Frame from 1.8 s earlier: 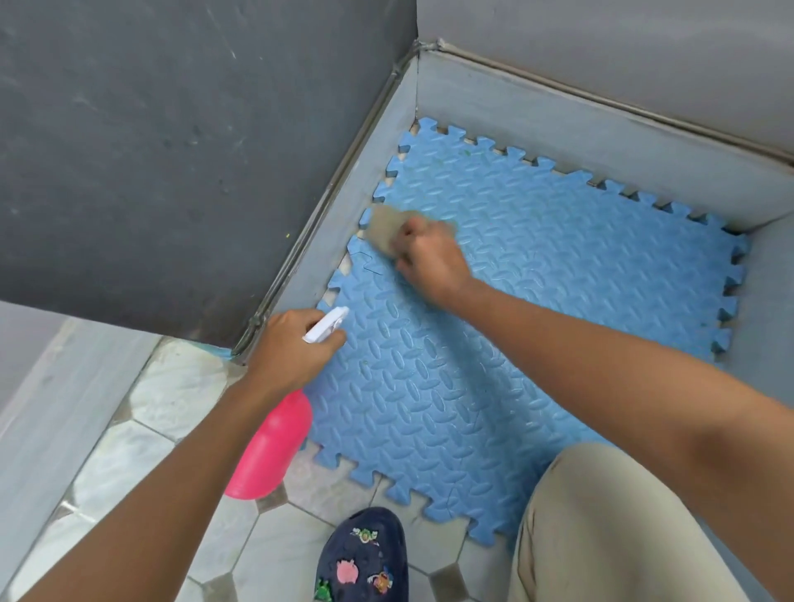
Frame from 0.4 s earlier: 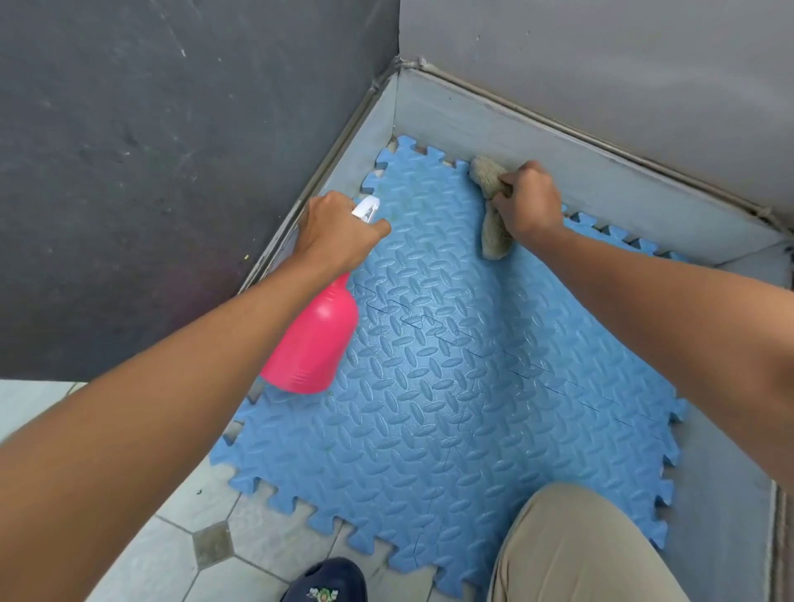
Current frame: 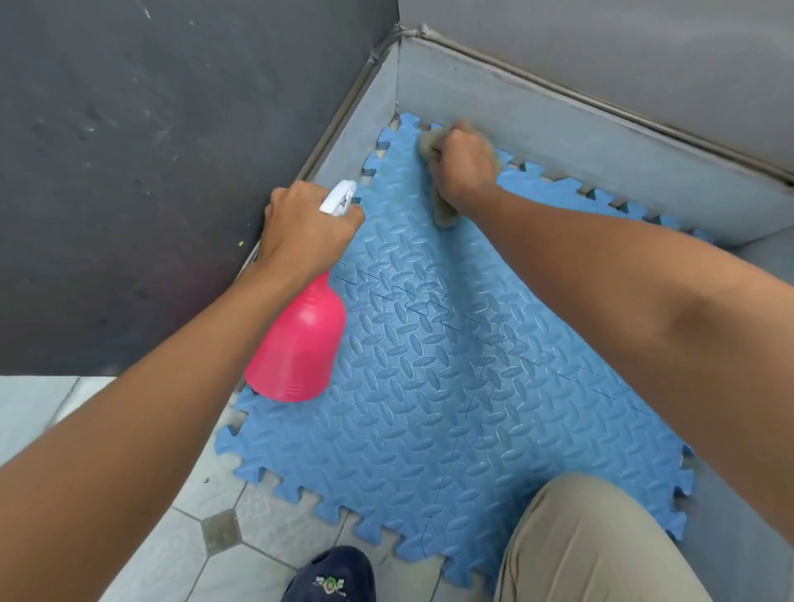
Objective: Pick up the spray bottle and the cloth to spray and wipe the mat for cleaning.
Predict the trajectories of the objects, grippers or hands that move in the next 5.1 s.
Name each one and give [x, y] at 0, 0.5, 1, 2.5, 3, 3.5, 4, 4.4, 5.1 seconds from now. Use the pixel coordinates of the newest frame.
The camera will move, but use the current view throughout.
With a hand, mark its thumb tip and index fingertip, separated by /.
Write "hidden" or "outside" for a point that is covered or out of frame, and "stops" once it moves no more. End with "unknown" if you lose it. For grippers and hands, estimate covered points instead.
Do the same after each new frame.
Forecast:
gray cloth: [439, 176] [429, 175] [396, 269] [556, 207] [518, 234] [574, 249] [658, 245] [454, 151] [485, 163]
left hand: [356, 204]/[337, 235] [348, 204]/[330, 234] [360, 200]/[333, 231] [362, 205]/[337, 234] [364, 204]/[342, 236] [391, 227]/[373, 246] [385, 213]/[352, 243] [361, 208]/[322, 237] [382, 217]/[348, 234]
right hand: [442, 164]/[442, 165] [440, 170]/[436, 164] [401, 277]/[388, 263] [579, 246]/[585, 233] [509, 276]/[517, 264] [607, 290]/[608, 269] [634, 273]/[660, 257] [438, 181]/[447, 174] [484, 199]/[489, 179]

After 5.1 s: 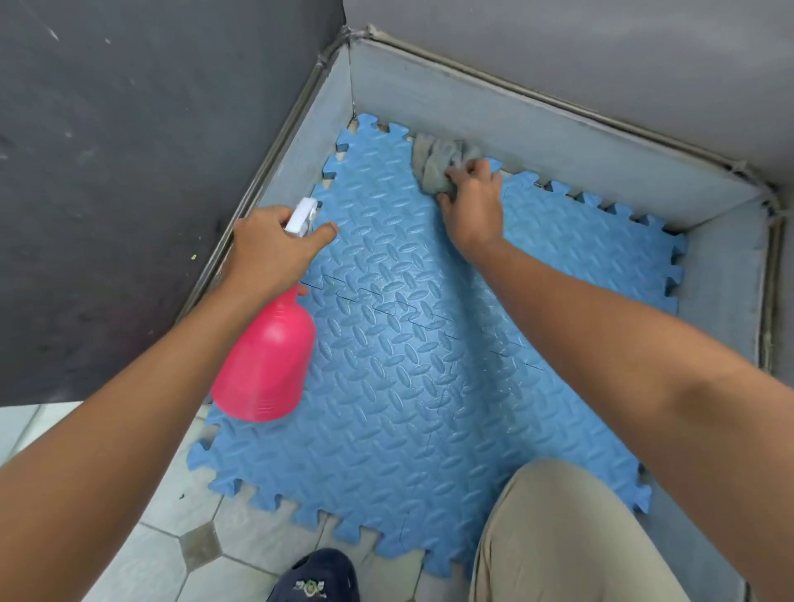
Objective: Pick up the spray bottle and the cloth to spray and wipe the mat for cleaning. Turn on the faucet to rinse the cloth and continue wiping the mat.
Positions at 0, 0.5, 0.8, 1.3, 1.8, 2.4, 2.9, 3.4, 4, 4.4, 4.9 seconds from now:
pink spray bottle: [267, 355] [292, 384] [305, 384] [283, 367] [255, 380] [148, 495] outside outside outside outside outside
gray cloth: [442, 163] [560, 251] [543, 228] [557, 205] [466, 176] [414, 252] [280, 388] [266, 404] [259, 416] [262, 429] [300, 358]
left hand: [337, 222]/[307, 241] [373, 259]/[347, 268] [385, 267]/[358, 276] [350, 243]/[319, 258] [323, 252]/[307, 256] [233, 320]/[220, 323] [65, 482]/[75, 463] outside outside [11, 526]/[7, 572] unknown
right hand: [443, 198]/[448, 178] [578, 288]/[587, 260] [526, 264]/[541, 244] [561, 226]/[574, 210] [453, 206]/[464, 191] [429, 289]/[434, 264] [291, 437]/[292, 407] [276, 452]/[282, 411] [267, 462]/[276, 420] [261, 461]/[274, 419] [286, 331]/[287, 314]

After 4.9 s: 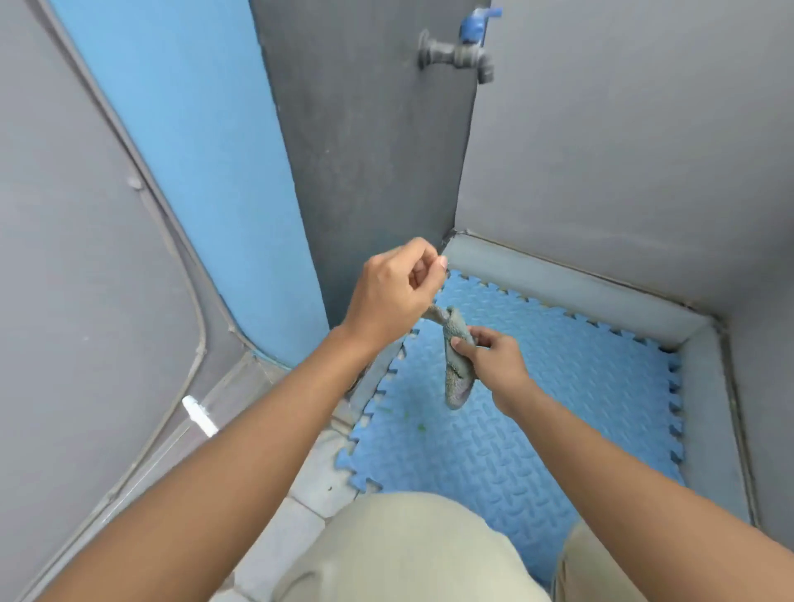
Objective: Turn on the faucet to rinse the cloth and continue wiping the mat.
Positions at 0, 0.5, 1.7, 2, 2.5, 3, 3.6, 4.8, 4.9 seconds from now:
gray cloth: [457, 357] [561, 142] [569, 180] [566, 182] [552, 195] [532, 260] [531, 372] [454, 377] [410, 396]
blue faucet handle: [478, 21] [468, 61] [489, 50] [489, 49] [490, 46] [473, 48] hidden hidden hidden
left hand: [434, 259]/[425, 275] outside/[488, 4] [492, 45]/[465, 80] [494, 39]/[473, 74] [487, 37]/[477, 70] [476, 75]/[466, 44] [365, 453]/[355, 438] [345, 467]/[334, 462] [342, 466]/[335, 462]
right hand: [453, 343]/[453, 337] [566, 119]/[565, 117] [570, 157]/[569, 157] [570, 160]/[569, 161] [553, 175]/[553, 174] [531, 243]/[533, 241] [530, 386]/[537, 375] [454, 404]/[457, 391] [417, 427]/[415, 410]

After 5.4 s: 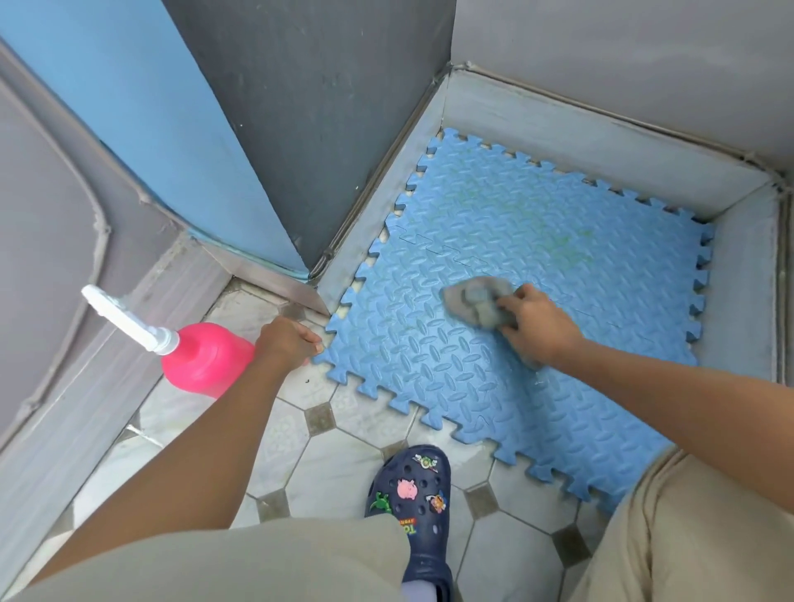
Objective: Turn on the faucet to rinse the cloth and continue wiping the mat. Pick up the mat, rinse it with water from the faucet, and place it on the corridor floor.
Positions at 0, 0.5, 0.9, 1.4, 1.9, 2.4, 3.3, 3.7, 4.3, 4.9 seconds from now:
gray cloth: [480, 303] [389, 332] [574, 278] [511, 187] [588, 188] [526, 176] [260, 326] [194, 299] stops
blue foam puzzle mat: [521, 300] [521, 300] [521, 300] [521, 300] [521, 300] [521, 300] [521, 300] [521, 300] [531, 306] [557, 275]
left hand: [321, 350]/[320, 347] [320, 341]/[317, 332] [422, 306]/[415, 275] [427, 296]/[408, 234] [427, 297]/[407, 231] [424, 297]/[405, 231] [262, 336]/[270, 333] [299, 310]/[300, 308] [390, 311]/[341, 315] [392, 157]/[341, 181]
right hand: [504, 325]/[499, 303] [409, 369]/[400, 345] [578, 304]/[592, 289] [496, 233]/[500, 221] [596, 227]/[603, 218] [526, 224]/[523, 210] [314, 344]/[305, 322] [361, 319]/[352, 307] [455, 301]/[450, 294] [523, 161]/[518, 164]

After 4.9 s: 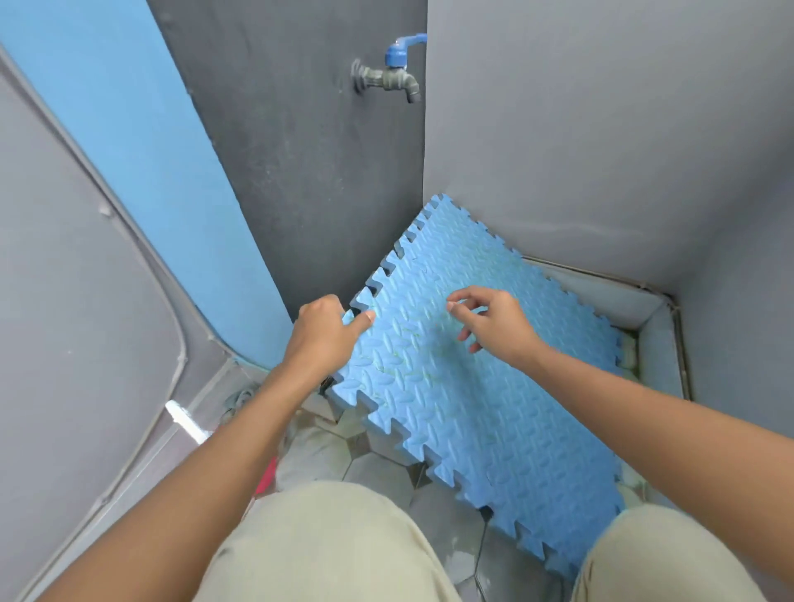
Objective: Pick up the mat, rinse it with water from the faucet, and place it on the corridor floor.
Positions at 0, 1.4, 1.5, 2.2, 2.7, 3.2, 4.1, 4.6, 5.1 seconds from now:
blue foam puzzle mat: [490, 379] [418, 307] [418, 308] [418, 310] [417, 312] [406, 316] [384, 317] [418, 310] [416, 313]
left hand: [368, 309]/[336, 325] [316, 227]/[275, 240] [316, 227]/[275, 240] [315, 226]/[273, 239] [316, 228]/[274, 242] [313, 231]/[265, 249] [285, 240]/[231, 257] [322, 230]/[279, 246] [315, 233]/[273, 249]
right hand: [451, 306]/[449, 307] [401, 44]/[414, 47] [401, 43]/[417, 47] [401, 43]/[419, 51] [401, 43]/[419, 51] [399, 43]/[420, 51] stops

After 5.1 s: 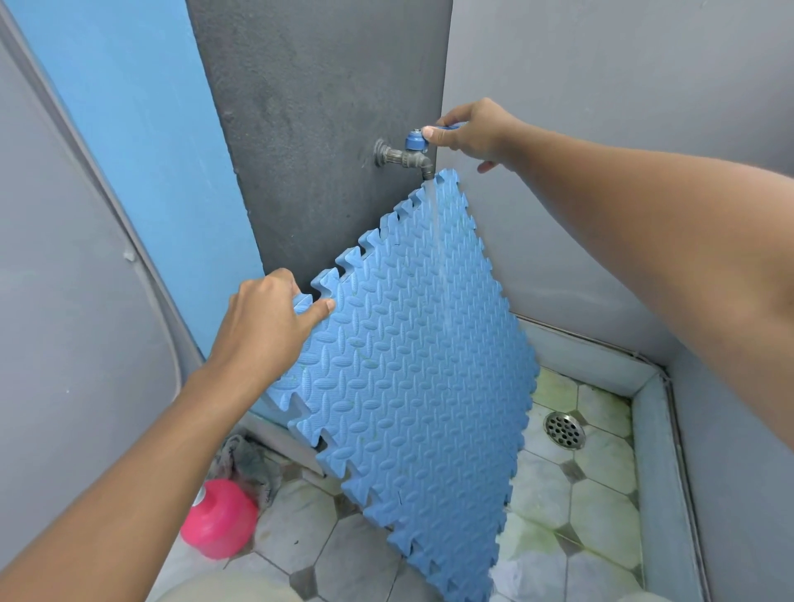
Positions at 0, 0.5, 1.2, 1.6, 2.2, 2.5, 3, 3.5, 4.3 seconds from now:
blue foam puzzle mat: [422, 376] [403, 372] [411, 339] [445, 309] [390, 259] hidden hidden hidden hidden
blue faucet handle: [429, 132] [416, 135] [418, 138] [412, 140] [412, 140] [412, 140] hidden hidden hidden
left hand: [331, 293]/[288, 307] [330, 293]/[285, 309] [362, 319]/[308, 309] [372, 349]/[349, 341] unknown
right hand: [419, 129]/[436, 131] [412, 115]/[446, 138] [425, 126]/[451, 161] [491, 282]/[488, 278] [684, 221]/[530, 124] unknown

